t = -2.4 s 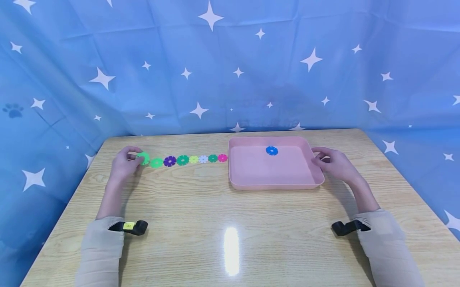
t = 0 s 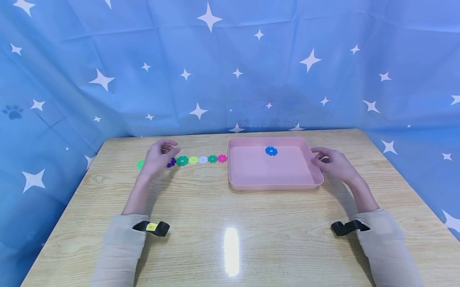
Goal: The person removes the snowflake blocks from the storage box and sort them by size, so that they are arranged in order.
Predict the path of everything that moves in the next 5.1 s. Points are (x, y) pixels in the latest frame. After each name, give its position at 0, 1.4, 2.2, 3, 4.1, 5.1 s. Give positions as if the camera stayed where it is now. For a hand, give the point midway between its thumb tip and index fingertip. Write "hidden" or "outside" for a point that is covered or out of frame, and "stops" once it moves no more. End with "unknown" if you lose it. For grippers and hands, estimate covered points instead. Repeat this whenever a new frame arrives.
blue snowflake block: (271, 151) (271, 151) (272, 151) (271, 157) (262, 151) (229, 143)
left hand: (183, 147) (263, 153) (278, 153) (277, 156) (267, 149) (234, 139)

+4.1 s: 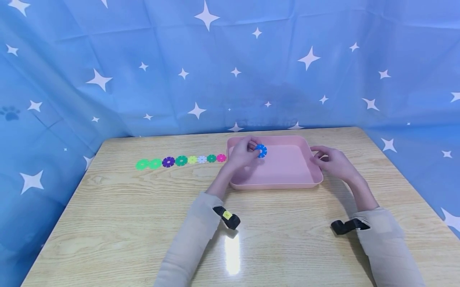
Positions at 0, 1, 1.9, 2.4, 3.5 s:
blue snowflake block: (261, 151) (228, 143) (186, 143) (159, 148) (124, 164)
left hand: (266, 148) (233, 139) (190, 140) (162, 145) (128, 161)

